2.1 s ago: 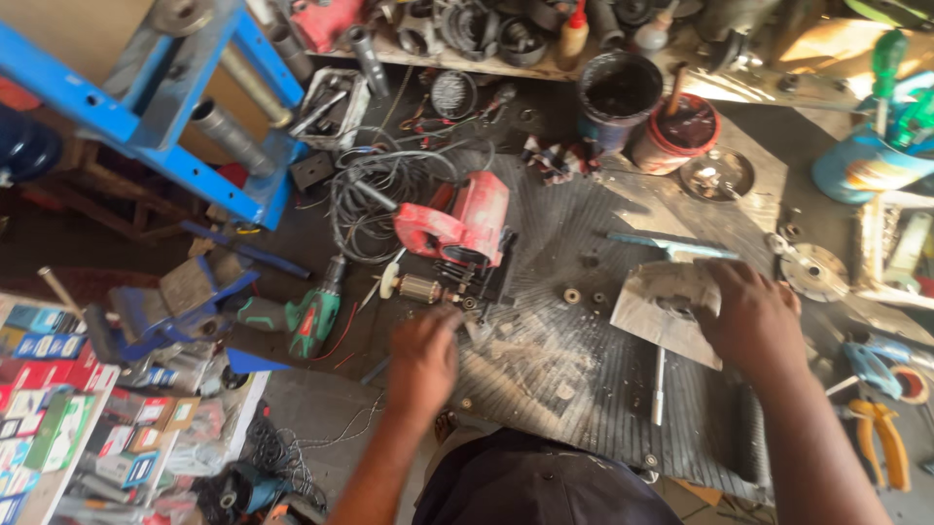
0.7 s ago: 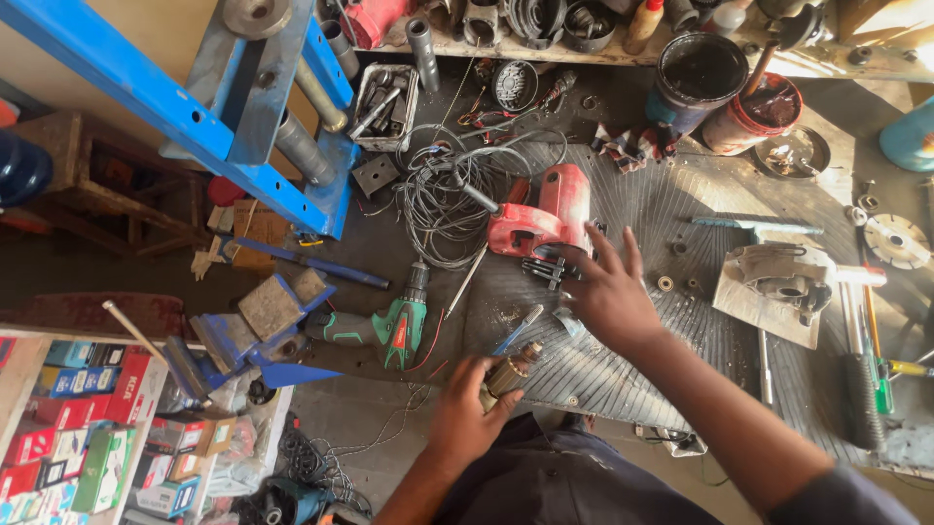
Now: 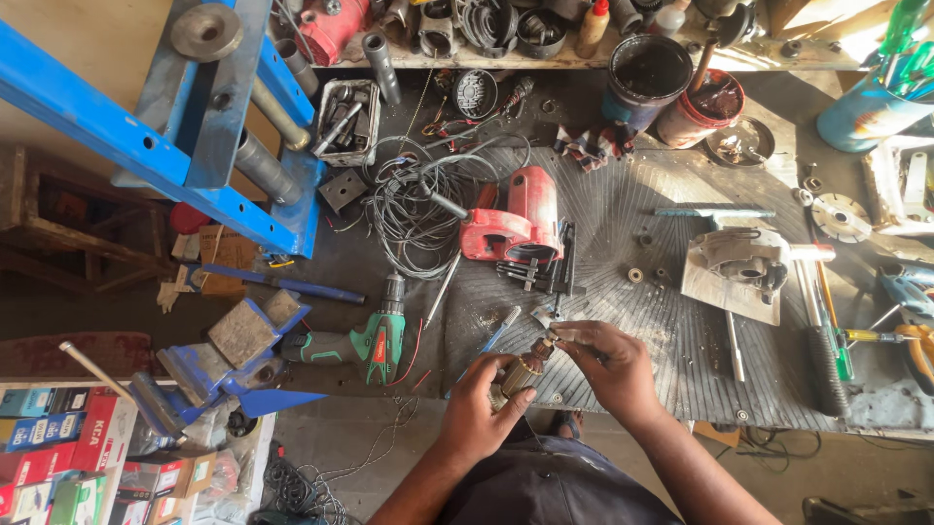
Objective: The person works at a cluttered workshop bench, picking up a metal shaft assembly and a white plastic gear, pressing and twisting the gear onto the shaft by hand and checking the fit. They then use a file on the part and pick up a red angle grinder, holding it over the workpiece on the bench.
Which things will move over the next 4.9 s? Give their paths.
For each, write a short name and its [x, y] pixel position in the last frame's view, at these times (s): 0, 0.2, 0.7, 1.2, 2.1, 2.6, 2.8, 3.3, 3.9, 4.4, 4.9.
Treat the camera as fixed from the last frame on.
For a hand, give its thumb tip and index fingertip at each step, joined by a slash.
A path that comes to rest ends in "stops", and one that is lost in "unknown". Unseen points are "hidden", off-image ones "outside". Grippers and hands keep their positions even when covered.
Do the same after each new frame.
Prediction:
motor armature shaft with white fan: [521, 373] [529, 373] [556, 363] [618, 376] [585, 377] [560, 386] [557, 390] [603, 407] [727, 417] [737, 410] [787, 439]
left hand: [534, 391]/[517, 361] [540, 394]/[522, 363] [561, 387]/[551, 347] [567, 381]/[568, 360] [615, 395]/[597, 365] [588, 399]/[579, 380] [579, 416]/[579, 398] [597, 358]/[606, 353] [754, 355]/[773, 351] [741, 416]/[753, 405] [834, 461]/[844, 443]
right hand: [565, 346]/[561, 334] [573, 351]/[567, 340] [580, 382]/[602, 300] [582, 380]/[579, 346] [569, 385]/[574, 362] [546, 393]/[548, 374] [553, 406]/[548, 384] [586, 406]/[597, 394] [701, 407]/[708, 402] [705, 409]/[711, 393] [728, 424]/[751, 425]

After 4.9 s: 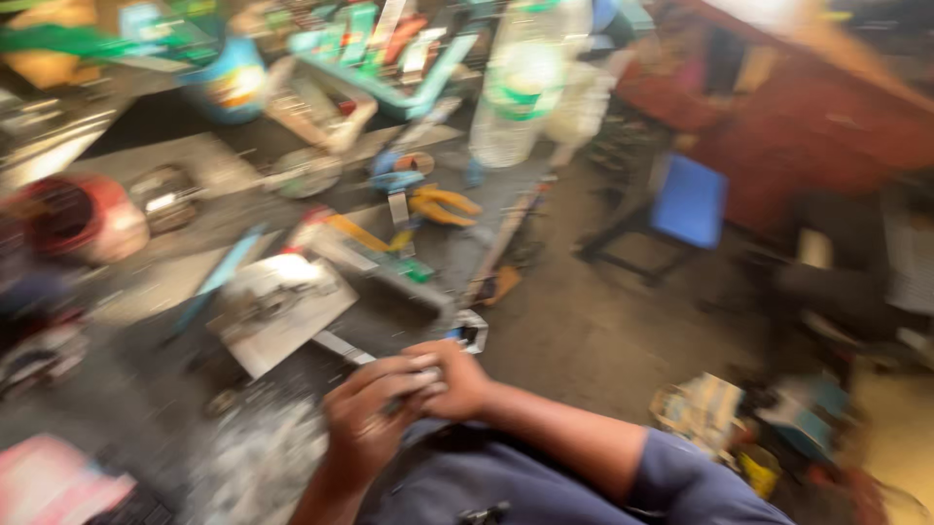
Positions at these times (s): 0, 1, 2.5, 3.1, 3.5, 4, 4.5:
motor armature shaft with white fan: [426, 382] [459, 376] [212, 410] [234, 420] [228, 424] [240, 429] [313, 358]
red-tipped mallet with black grip: [365, 270] [355, 254] hidden outside outside outside outside
left hand: [436, 390]/[423, 378] [380, 281]/[327, 263] outside outside outside outside outside
right hand: [408, 400]/[420, 378] [430, 402]/[441, 388] [179, 432]/[183, 418] [232, 437]/[213, 421] [219, 435]/[203, 423] [235, 444]/[226, 428] [301, 343]/[283, 343]

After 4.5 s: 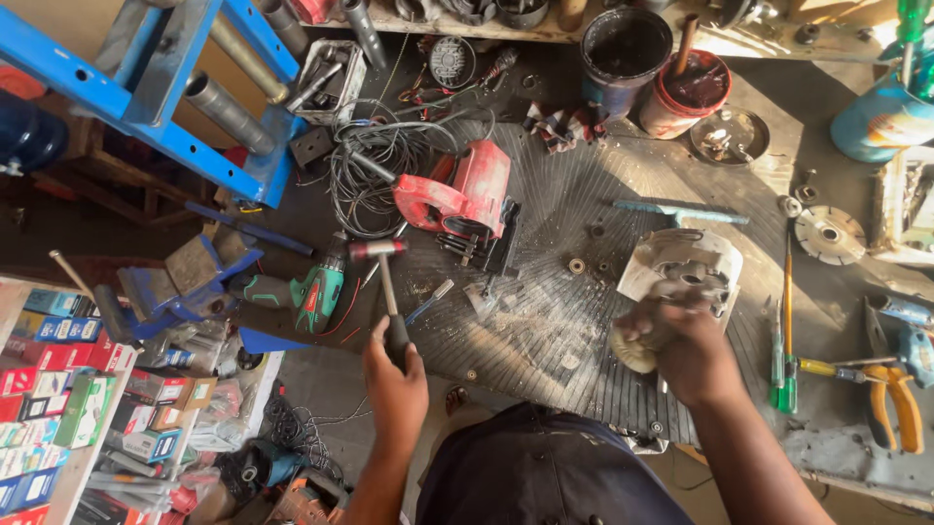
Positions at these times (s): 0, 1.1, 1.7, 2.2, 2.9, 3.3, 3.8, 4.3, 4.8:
motor armature shaft with white fan: [654, 330] [643, 307] [539, 273] [198, 223] [232, 245] [242, 347] [304, 340] [437, 321] [506, 307]
small clear and blue plastic packet: [482, 299] hidden [437, 289] [195, 437] [199, 416] [237, 373] [320, 336] [409, 297] [459, 307]
left hand: [411, 346]/[385, 319] [484, 309]/[484, 275] [443, 308]/[439, 293] [204, 434]/[198, 422] [193, 415]/[201, 397] [232, 374]/[235, 365] [263, 359]/[251, 351] [390, 274]/[399, 274] [456, 318]/[463, 307]
right hand: [669, 315]/[654, 296] [672, 301]/[645, 284] [535, 294]/[536, 252] [188, 246]/[188, 204] [223, 257]/[240, 225] [217, 379]/[236, 346] [284, 356]/[297, 337] [414, 308]/[429, 299] [477, 306]/[497, 298]

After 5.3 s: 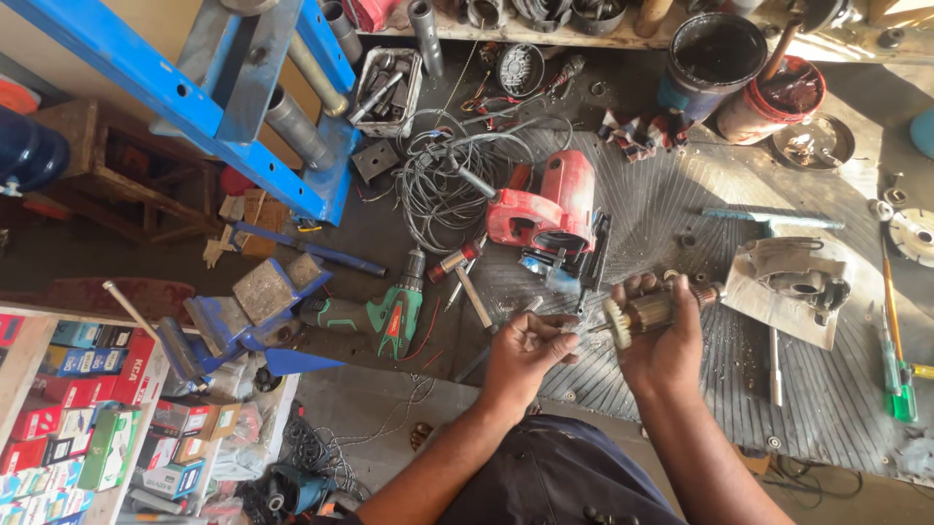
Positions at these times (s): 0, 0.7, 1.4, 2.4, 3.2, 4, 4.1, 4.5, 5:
motor armature shaft with white fan: [654, 311] [633, 323] [612, 334] [607, 323] [572, 329] [286, 237] [280, 237] [272, 242] [260, 250]
square metal block with hole: [375, 159] [375, 159] [375, 159] [375, 159] [380, 158] [274, 287] [270, 289] [264, 291] [274, 295]
left hand: [572, 343]/[556, 338] [579, 357]/[574, 336] [561, 363]/[570, 383] [555, 344]/[561, 356] [387, 175]/[369, 112] [290, 314]/[211, 257] [289, 315]/[215, 257] [282, 313]/[210, 261] [276, 324]/[249, 276]
right hand: [685, 276]/[658, 277] [645, 298]/[637, 304] [611, 312]/[616, 315] [612, 296]/[612, 300] [572, 310]/[577, 315] [279, 244]/[281, 214] [269, 241]/[271, 211] [259, 244]/[261, 214] [243, 257]/[244, 224]

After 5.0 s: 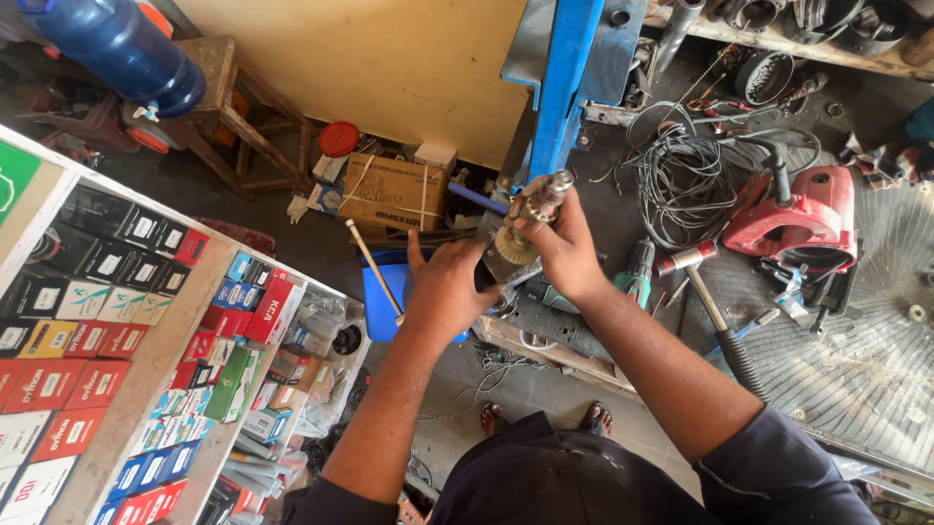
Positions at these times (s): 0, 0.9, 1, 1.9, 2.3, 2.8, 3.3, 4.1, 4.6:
motor armature shaft with white fan: [536, 214] [504, 241] [505, 243] [511, 236] [512, 235] [515, 237] [515, 233] [490, 242] [451, 244]
red-tipped mallet with black grip: [715, 315] [715, 315] [713, 319] [628, 220] [616, 217] [605, 212] [692, 92] [743, 284] [719, 320]
square metal block with hole: [506, 261] [540, 247] stops
left hand: [499, 291]/[487, 239] [524, 261]/[506, 227] [525, 261]/[508, 230] [530, 252]/[514, 217] [529, 254]/[516, 219] [532, 255]/[517, 224] [533, 257]/[517, 225] [514, 254]/[503, 232] [441, 243]/[471, 228]
right hand: [516, 219]/[525, 186] [691, 339]/[746, 318] [696, 369]/[750, 341] [672, 272]/[660, 207] [666, 274]/[645, 215] [708, 280]/[665, 231] [756, 248]/[746, 202] [728, 339]/[722, 299] [707, 363]/[712, 336]

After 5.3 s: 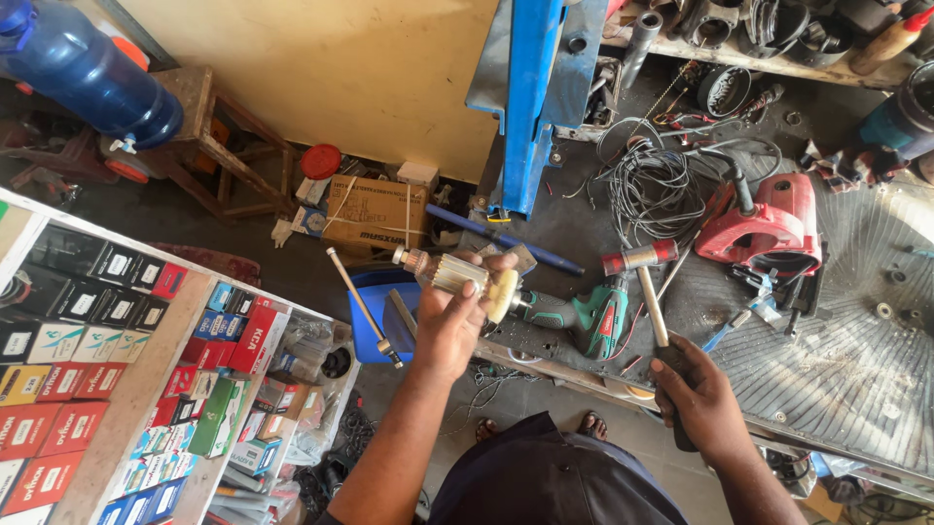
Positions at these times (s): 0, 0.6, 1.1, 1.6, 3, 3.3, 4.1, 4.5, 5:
motor armature shaft with white fan: [458, 279] [475, 265] [490, 257] [506, 250] [513, 254] [510, 251] [488, 244] [456, 286] [510, 317]
red-tipped mallet with black grip: [658, 328] [663, 330] [647, 289] [612, 235] [609, 248] [592, 264] [696, 316] [724, 346] [626, 286]
left hand: [472, 287]/[479, 262] [501, 272]/[489, 252] [523, 255]/[505, 256] [534, 246]/[517, 250] [533, 250]/[516, 245] [532, 251]/[518, 246] [522, 243]/[507, 252] [435, 246]/[445, 263] [497, 278]/[500, 294]
right hand: [657, 367]/[661, 340] [666, 365]/[668, 339] [664, 357]/[669, 308] [658, 296]/[670, 278] [701, 316]/[684, 303] [697, 318]/[691, 313] [706, 363]/[711, 401] [710, 389]/[711, 403] [627, 352]/[647, 309]

